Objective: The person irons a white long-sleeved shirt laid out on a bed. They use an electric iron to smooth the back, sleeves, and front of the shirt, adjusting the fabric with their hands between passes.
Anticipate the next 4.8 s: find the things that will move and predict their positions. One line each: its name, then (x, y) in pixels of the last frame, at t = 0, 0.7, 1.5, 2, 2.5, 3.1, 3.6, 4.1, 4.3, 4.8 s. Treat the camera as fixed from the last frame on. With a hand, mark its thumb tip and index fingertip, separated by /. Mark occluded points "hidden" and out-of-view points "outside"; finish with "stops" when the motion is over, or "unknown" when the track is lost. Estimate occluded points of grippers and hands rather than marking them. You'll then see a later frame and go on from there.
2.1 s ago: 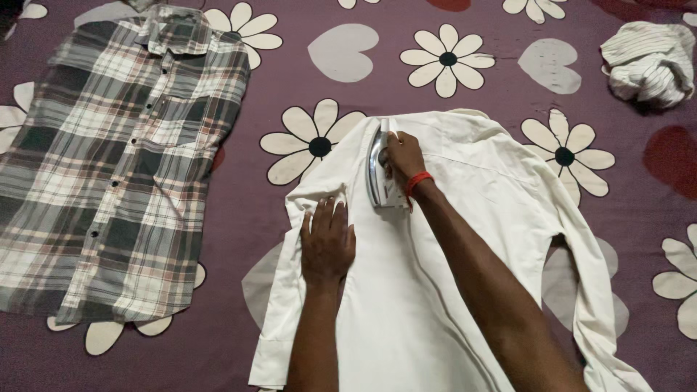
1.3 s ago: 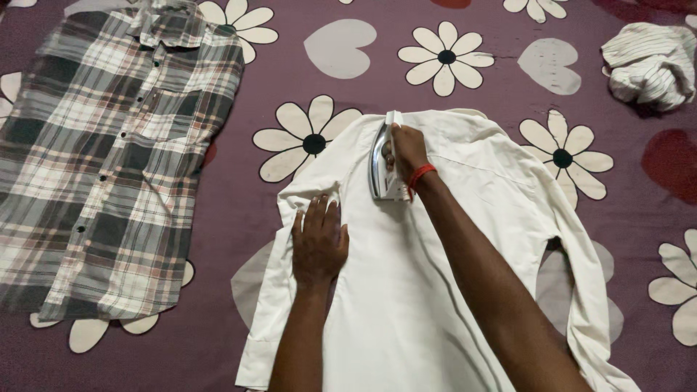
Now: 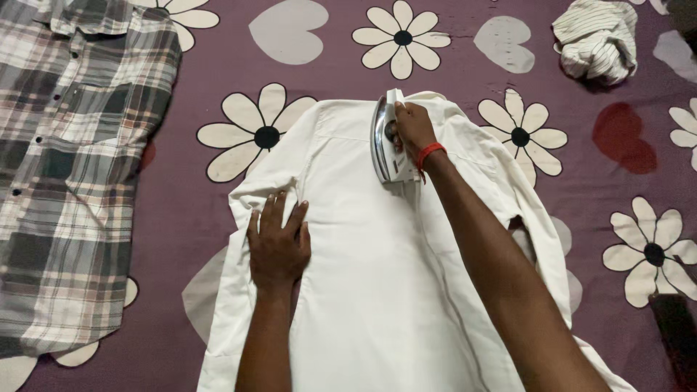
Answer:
white and chrome electric iron: (394, 139) (419, 169) (469, 183) (450, 165) (480, 177) (431, 179) (399, 159) (386, 172) (377, 163) (353, 161)
right hand: (397, 103)/(394, 121) (431, 134)/(424, 149) (480, 149)/(478, 164) (464, 132)/(457, 146) (500, 147)/(491, 159) (450, 148)/(442, 162) (413, 126)/(405, 138) (398, 141)/(391, 154) (387, 130)/(380, 144) (356, 127)/(356, 144)

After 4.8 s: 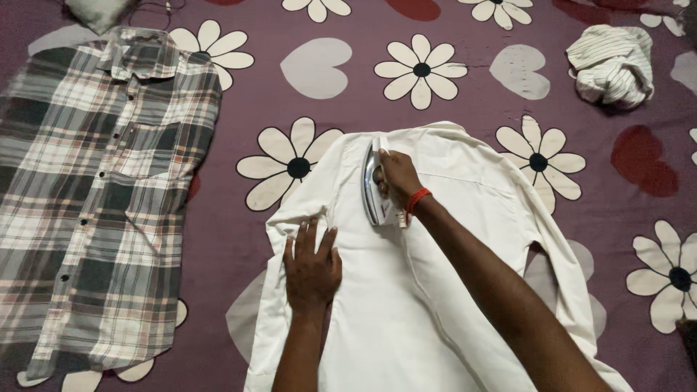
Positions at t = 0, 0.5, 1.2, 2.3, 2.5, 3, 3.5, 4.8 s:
white and chrome electric iron: (379, 183) (360, 176) (407, 195) (464, 235) (412, 235) (365, 243) (348, 268) (361, 231)
right hand: (382, 150)/(382, 166) (363, 142)/(361, 158) (413, 161)/(408, 178) (476, 203)/(472, 222) (418, 199)/(417, 218) (365, 207)/(363, 226) (350, 232)/(349, 252) (367, 194)/(365, 213)

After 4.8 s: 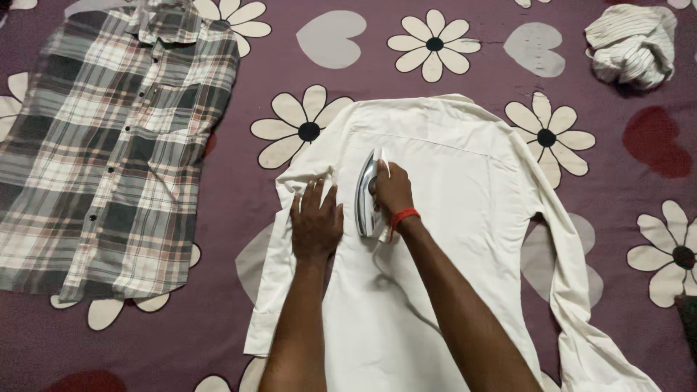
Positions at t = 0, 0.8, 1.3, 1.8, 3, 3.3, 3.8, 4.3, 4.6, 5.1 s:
white and chrome electric iron: (372, 196) (416, 195) (435, 193) (457, 190) (483, 206) (497, 199) (504, 201) (499, 219) (500, 208) (478, 227)
left hand: (341, 207)/(333, 186) (341, 205)/(334, 183) (342, 205)/(335, 183) (342, 203)/(336, 182) (343, 204)/(337, 183) (341, 204)/(336, 183) (339, 204)/(333, 184) (341, 197)/(335, 175) (350, 277)/(343, 240) (348, 298)/(337, 266)
right hand: (380, 160)/(377, 179) (426, 162)/(422, 181) (448, 162)/(440, 178) (472, 156)/(465, 173) (497, 174)/(492, 191) (512, 166)/(506, 182) (524, 170)/(513, 182) (517, 185)/(507, 199) (524, 172)/(511, 186) (495, 191)/(486, 207)

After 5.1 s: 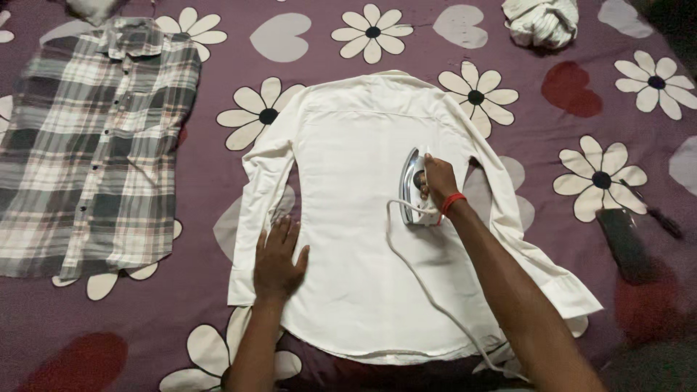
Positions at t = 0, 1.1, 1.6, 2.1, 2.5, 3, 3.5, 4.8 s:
white and chrome electric iron: (419, 188) (370, 192) (345, 200) (327, 199) (316, 205) (315, 246) (322, 314) (419, 237)
left hand: (307, 249)/(296, 222) (309, 253)/(292, 223) (308, 253)/(291, 224) (306, 254)/(290, 226) (294, 255)/(293, 225) (291, 247)/(293, 230) (296, 251)/(298, 228) (310, 252)/(308, 236)
right hand: (428, 155)/(423, 170) (374, 163)/(372, 178) (347, 169)/(347, 184) (327, 164)/(327, 181) (316, 170)/(317, 187) (313, 212)/(314, 229) (320, 289)/(322, 310) (426, 207)/(423, 225)

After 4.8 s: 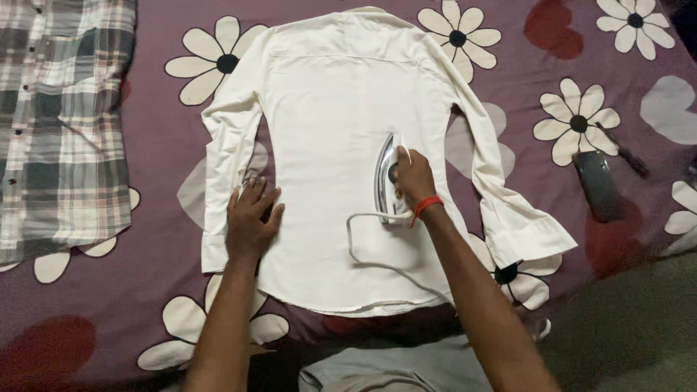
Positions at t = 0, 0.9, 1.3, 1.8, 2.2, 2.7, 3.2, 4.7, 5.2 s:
white and chrome electric iron: (394, 180) (444, 262) (452, 280) (435, 263) (391, 265) (338, 254) (295, 239) (397, 292) (492, 289)
left hand: (281, 207)/(277, 189) (279, 204)/(275, 187) (278, 205)/(275, 189) (289, 237)/(284, 212) (282, 260)/(278, 239) (270, 265)/(264, 230) (260, 264)/(254, 227) (254, 255)/(246, 229) (366, 227)/(364, 198)
right hand: (401, 148)/(398, 167) (451, 239)/(444, 255) (461, 260)/(454, 265) (445, 230)/(439, 246) (393, 234)/(390, 248) (339, 223)/(340, 239) (293, 203)/(298, 223) (392, 269)/(392, 285) (496, 269)/(485, 280)

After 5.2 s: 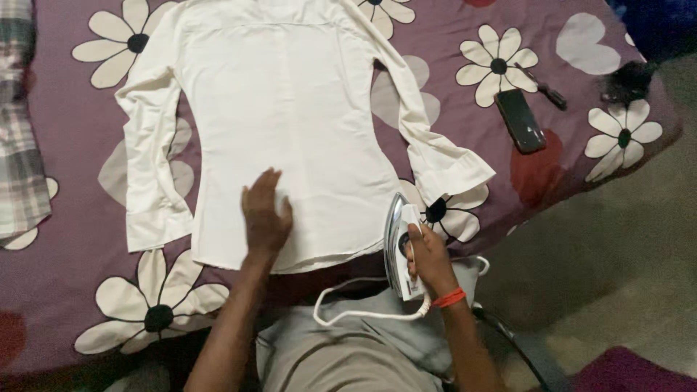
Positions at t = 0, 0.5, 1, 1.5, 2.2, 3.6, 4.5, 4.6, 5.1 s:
white and chrome electric iron: (405, 246) (497, 206) outside (470, 55) stops
white long-sleeved shirt: (285, 126) (285, 126) (285, 126) (285, 126) (285, 126) (285, 126) (285, 126) (285, 126) (292, 111)
left hand: (286, 201)/(277, 172) (354, 161)/(341, 134) (356, 158)/(344, 131) unknown
right hand: (411, 227)/(405, 240) (507, 206)/(501, 194) (530, 15)/(539, 3) (456, 80)/(468, 73) (365, 149)/(376, 128) (342, 169)/(345, 167) (342, 164)/(344, 162) stops

